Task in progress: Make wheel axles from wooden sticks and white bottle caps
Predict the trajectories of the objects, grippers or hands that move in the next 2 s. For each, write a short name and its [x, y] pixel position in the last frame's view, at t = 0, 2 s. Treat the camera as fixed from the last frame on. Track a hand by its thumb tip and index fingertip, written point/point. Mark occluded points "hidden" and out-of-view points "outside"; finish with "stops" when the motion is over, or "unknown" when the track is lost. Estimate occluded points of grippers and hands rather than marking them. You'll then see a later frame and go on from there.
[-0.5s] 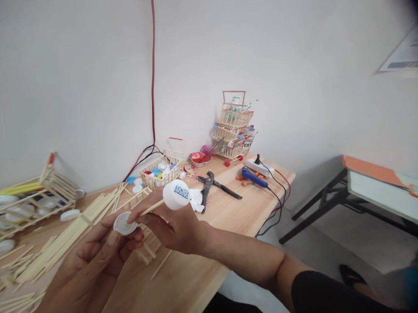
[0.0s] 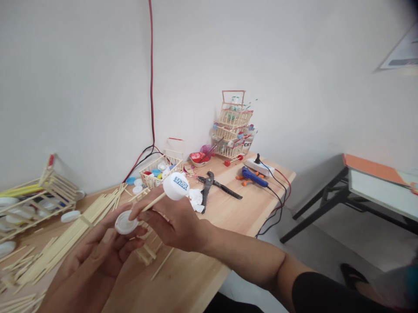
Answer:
wooden stick axle with two white bottle caps: [152, 204] [128, 248]
left hand: [120, 228]/[123, 206] [117, 237]/[112, 215]
right hand: [136, 214]/[134, 226] [120, 240]/[109, 234]

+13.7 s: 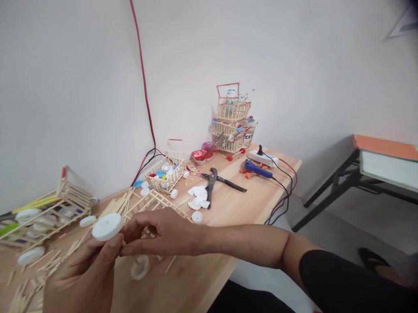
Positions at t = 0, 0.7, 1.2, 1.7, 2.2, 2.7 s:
wooden stick axle with two white bottle caps: [126, 249] [131, 251] [132, 253] [133, 253] [141, 256] [148, 255]
left hand: [118, 235]/[116, 225] [105, 236]/[105, 218] unknown
right hand: [109, 272]/[123, 248] [112, 270]/[127, 258] [113, 269]/[126, 260] [116, 266]/[127, 259] [121, 257]/[126, 263] [120, 263]/[133, 255]

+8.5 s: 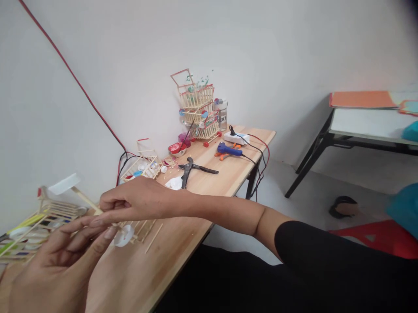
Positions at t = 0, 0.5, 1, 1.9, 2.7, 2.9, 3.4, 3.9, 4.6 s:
wooden stick axle with two white bottle caps: [96, 208] [57, 240] [73, 261] [105, 259] [111, 276] [116, 275] [120, 268] stops
left hand: [115, 231]/[96, 220] [107, 252]/[79, 236] [128, 268]/[103, 256] [154, 254]/[129, 257] [150, 273]/[138, 272] [153, 275]/[144, 274] [159, 263]/[146, 262] stops
right hand: [92, 225]/[120, 215] [78, 247]/[113, 234] [132, 279]/[137, 256] [155, 271]/[146, 245] [159, 300]/[142, 264] [163, 302]/[151, 268] [171, 286]/[157, 258] [169, 287]/[156, 261] [168, 289]/[155, 264]

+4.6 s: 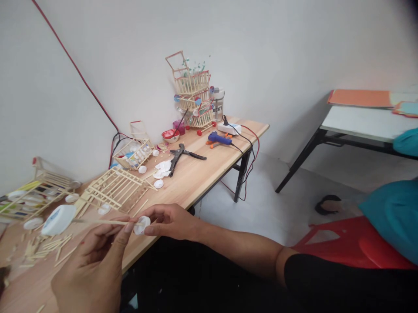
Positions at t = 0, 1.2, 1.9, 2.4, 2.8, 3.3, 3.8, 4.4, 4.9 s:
wooden stick axle with two white bottle caps: [100, 222] [56, 118] [48, 127] [50, 127] [49, 128] [44, 127] [43, 129] stops
left hand: [133, 221]/[126, 224] [92, 130]/[81, 132] [79, 133]/[74, 138] [76, 129]/[75, 135] [76, 130]/[76, 136] [78, 132]/[73, 138] stops
right hand: [138, 240]/[134, 226] [93, 146]/[95, 141] [81, 146]/[86, 144] [81, 143]/[85, 144] [80, 143]/[85, 144] [80, 138]/[83, 143] [79, 143]/[80, 140] [80, 143]/[82, 140] [79, 140]/[91, 138]

